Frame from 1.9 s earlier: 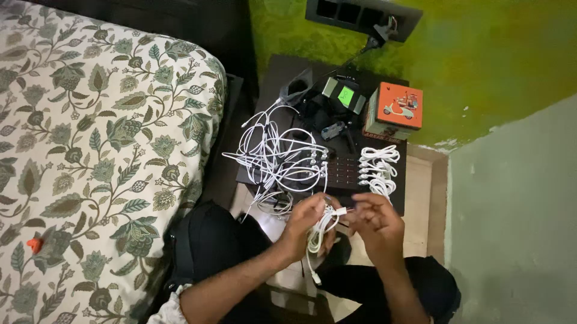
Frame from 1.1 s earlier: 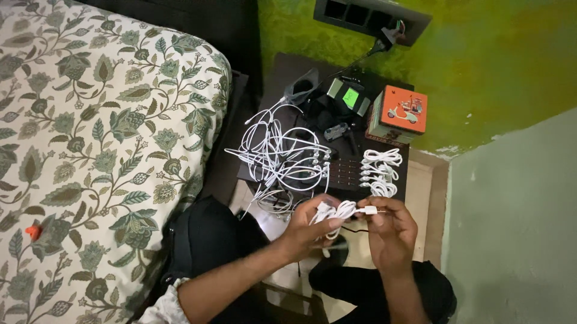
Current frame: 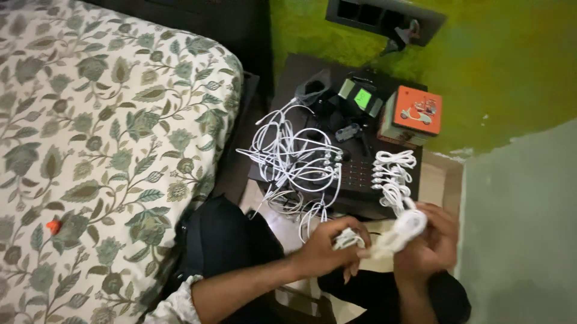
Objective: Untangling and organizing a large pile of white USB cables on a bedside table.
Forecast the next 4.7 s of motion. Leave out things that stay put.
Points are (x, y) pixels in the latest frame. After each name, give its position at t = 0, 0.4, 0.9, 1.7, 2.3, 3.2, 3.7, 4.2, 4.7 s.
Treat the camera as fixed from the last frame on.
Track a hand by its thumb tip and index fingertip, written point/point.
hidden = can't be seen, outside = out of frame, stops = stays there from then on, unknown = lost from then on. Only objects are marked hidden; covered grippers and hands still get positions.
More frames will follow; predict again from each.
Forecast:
coiled white USB cable: (402, 230) (428, 225) (391, 236) (392, 206) (373, 196) (370, 195) (380, 196) (372, 171) (372, 169)
coiled white USB cable: (347, 239) (333, 219) (328, 223) (339, 226) (333, 229) (336, 230) (336, 229) (330, 227) (330, 227)
left hand: (367, 253)/(367, 245) (356, 227)/(351, 218) (351, 224)/(349, 216) (359, 229)/(355, 224) (353, 231)/(349, 227) (355, 234)/(352, 229) (355, 233)/(352, 229) (347, 230)/(344, 224) (348, 230)/(344, 227)
right hand: (413, 213)/(422, 214) (406, 210)/(404, 202) (367, 224)/(371, 214) (392, 201)/(398, 190) (374, 190)/(375, 185) (372, 189)/(373, 182) (382, 188)/(385, 180) (375, 163)/(373, 159) (372, 160)/(373, 157)

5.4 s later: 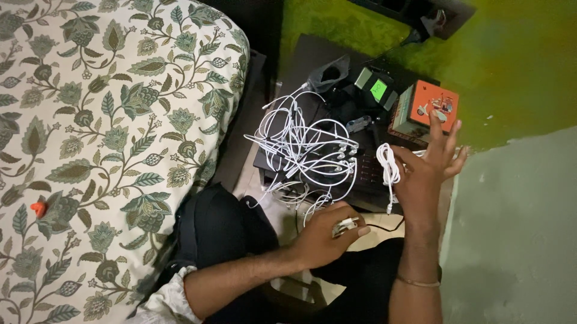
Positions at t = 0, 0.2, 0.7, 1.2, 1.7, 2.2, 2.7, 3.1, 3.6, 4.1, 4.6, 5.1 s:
coiled white USB cable: (389, 164) (387, 166) (386, 166) (385, 169) (384, 170) (382, 171) (378, 176) (378, 172) (395, 155) (400, 149) (402, 139) (400, 139)
right hand: (386, 156)/(386, 154) (388, 157)/(387, 155) (388, 156)/(389, 156) (392, 162)/(394, 154) (391, 163)/(394, 159) (392, 161)/(395, 159) (383, 185)/(374, 159) (382, 175)/(373, 167) (391, 162)/(396, 144) (397, 154)/(399, 133) (408, 139)/(427, 120) (428, 148)/(421, 131)

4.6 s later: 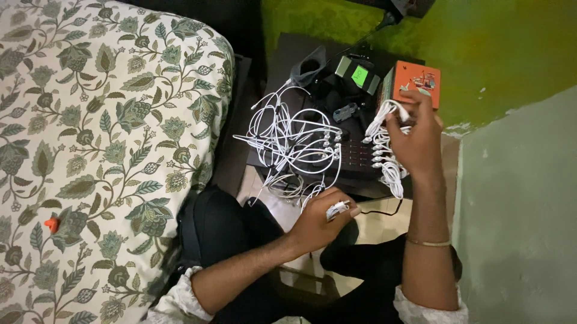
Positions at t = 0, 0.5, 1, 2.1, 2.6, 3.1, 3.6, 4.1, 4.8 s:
coiled white USB cable: (337, 210) (336, 210) (336, 210) (338, 212) (338, 213) (339, 215) (339, 214) (343, 216) (346, 218)
left hand: (355, 212)/(352, 208) (354, 212)/(352, 207) (355, 212)/(352, 208) (356, 215)/(352, 210) (355, 215)/(353, 212) (355, 218)/(354, 214) (354, 217)/(355, 213) (358, 221)/(357, 216) (360, 224)/(357, 216)
right hand: (388, 115)/(404, 93) (409, 121)/(399, 105) (413, 118)/(417, 110) (371, 155)/(367, 145) (378, 154)/(370, 141) (373, 150)/(370, 145) (375, 149)/(367, 143) (371, 152)/(365, 144) (370, 150)/(365, 142)

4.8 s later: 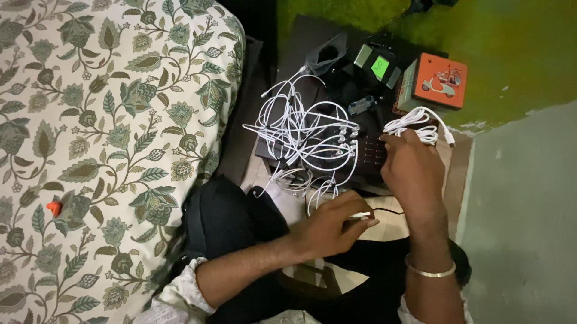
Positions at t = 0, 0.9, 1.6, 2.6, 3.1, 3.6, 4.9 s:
coiled white USB cable: (359, 217) (363, 222) (361, 219) (337, 193) (349, 224) (345, 212) (359, 200)
left hand: (374, 224)/(371, 215) (375, 232)/(373, 223) (372, 227)/(373, 219) (324, 164)/(356, 169) (362, 203)/(375, 214) (340, 182)/(364, 193) (357, 217)/(361, 198)
right hand: (389, 146)/(384, 137) (387, 142)/(391, 128) (391, 137)/(388, 131) (359, 191)/(361, 170) (380, 196)/(380, 190) (360, 205)/(355, 188) (356, 200)/(356, 191)

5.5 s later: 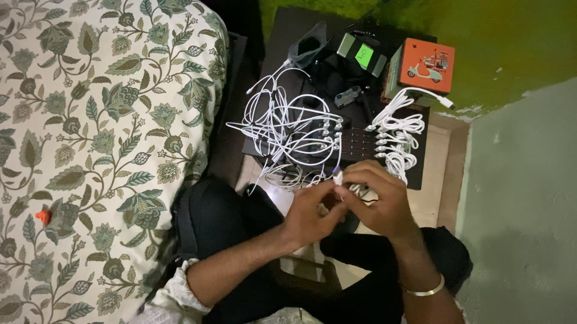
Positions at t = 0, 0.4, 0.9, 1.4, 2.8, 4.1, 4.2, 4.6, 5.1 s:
coiled white USB cable: (354, 188) (361, 204) (348, 223) (364, 221) (361, 211) (378, 241) (376, 242) (364, 226) (363, 223)
left hand: (344, 205)/(341, 194) (328, 185)/(328, 180) (326, 179)/(325, 178) (312, 176)/(315, 177) (324, 203)/(325, 199) (368, 259)/(368, 239) (366, 258)/(367, 241) (369, 239)/(358, 228) (368, 237)/(361, 225)
right hand: (337, 190)/(342, 179) (392, 172)/(381, 173) (345, 188)/(334, 191) (368, 183)/(345, 177) (367, 174)/(361, 166) (403, 156)/(414, 152) (386, 151)/(392, 141) (357, 157)/(350, 147) (353, 155)/(346, 146)

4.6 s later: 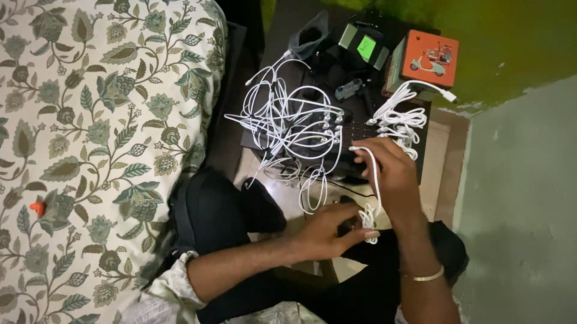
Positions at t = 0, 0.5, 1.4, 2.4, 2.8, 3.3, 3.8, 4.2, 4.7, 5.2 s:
left hand: (373, 237)/(361, 225) (372, 235)/(365, 222) (371, 234)/(361, 223) (372, 232)/(364, 217) (373, 231)/(362, 220) (371, 232)/(362, 219) (372, 232)/(365, 216) stops
right hand: (363, 152)/(356, 142) (359, 151)/(351, 141) (355, 151)/(346, 141) (350, 148)/(348, 140) (352, 148)/(347, 140) (347, 152)/(350, 142) (351, 148)/(351, 145) (351, 148)/(352, 147) (368, 142)/(372, 135) (379, 151)/(389, 141)

